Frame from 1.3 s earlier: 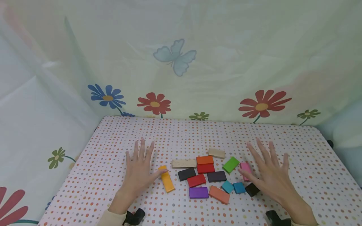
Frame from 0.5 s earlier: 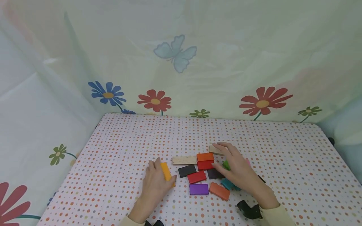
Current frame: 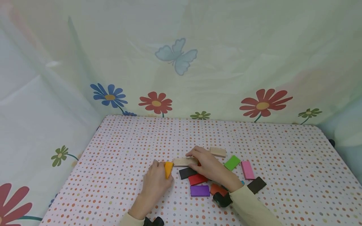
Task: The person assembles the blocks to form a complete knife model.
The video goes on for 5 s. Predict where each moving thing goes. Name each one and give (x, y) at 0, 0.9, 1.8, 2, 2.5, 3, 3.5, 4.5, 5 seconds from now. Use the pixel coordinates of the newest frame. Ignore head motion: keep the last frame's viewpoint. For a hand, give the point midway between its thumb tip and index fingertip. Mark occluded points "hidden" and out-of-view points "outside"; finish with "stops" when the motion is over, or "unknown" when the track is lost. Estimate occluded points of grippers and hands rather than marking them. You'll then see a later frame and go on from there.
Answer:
yellow block: (169, 169) (162, 139) stops
long natural wood block: (184, 162) (185, 162) (185, 162) (186, 162) (185, 151) (183, 139) stops
left hand: (175, 170) (170, 139) stops
right hand: (195, 162) (189, 164) (189, 164) (190, 164) (190, 152) (187, 140) (185, 139) (198, 143) (214, 160)

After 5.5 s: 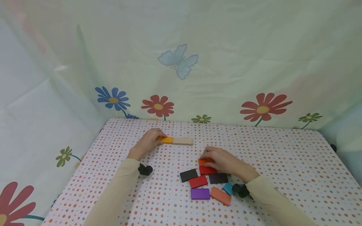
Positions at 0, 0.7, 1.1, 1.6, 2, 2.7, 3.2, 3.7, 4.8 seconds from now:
bright orange block: (206, 162) (205, 161) (203, 147) (200, 139) (200, 141) stops
right hand: (211, 164) (211, 162) (209, 149) (206, 141) (206, 143) (205, 143) (206, 143) (218, 143) (225, 156)

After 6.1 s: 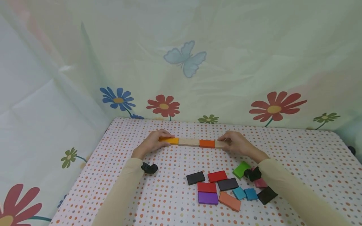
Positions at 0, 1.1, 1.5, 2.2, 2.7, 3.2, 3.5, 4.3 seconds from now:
red block: (217, 176) (217, 176) (217, 176) (218, 173) (241, 149) (238, 146) stops
right hand: (228, 146) (221, 178) (218, 178) (222, 175) (245, 151) (242, 147) (242, 147) (208, 168)

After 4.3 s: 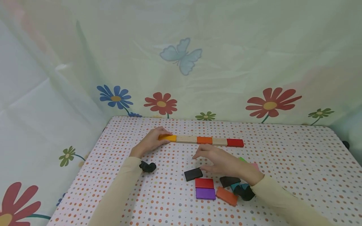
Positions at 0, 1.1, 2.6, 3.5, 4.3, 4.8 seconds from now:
black block: (193, 174) (193, 174) (207, 146) stops
right hand: (205, 164) (197, 177) (211, 147) (210, 149) (211, 183) (210, 183)

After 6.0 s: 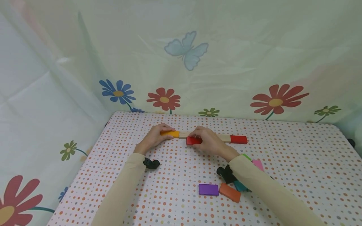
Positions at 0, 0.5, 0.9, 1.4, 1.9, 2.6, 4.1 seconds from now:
purple block: (209, 190) (209, 190) (209, 190) (209, 190) (209, 190) (208, 190) (210, 150)
right hand: (199, 142) (199, 143) (199, 143) (199, 143) (205, 154) (213, 192) (215, 151)

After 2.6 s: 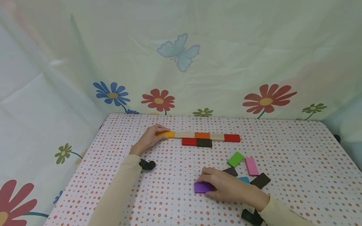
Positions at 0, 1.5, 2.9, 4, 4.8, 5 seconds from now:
purple block: (204, 188) (205, 149) (205, 150) (205, 150) hidden hidden
black block: (230, 173) (230, 173) (230, 173) (218, 164) (189, 146) (189, 147)
right hand: (208, 190) (209, 150) (221, 169) (219, 166) (192, 148) (192, 148)

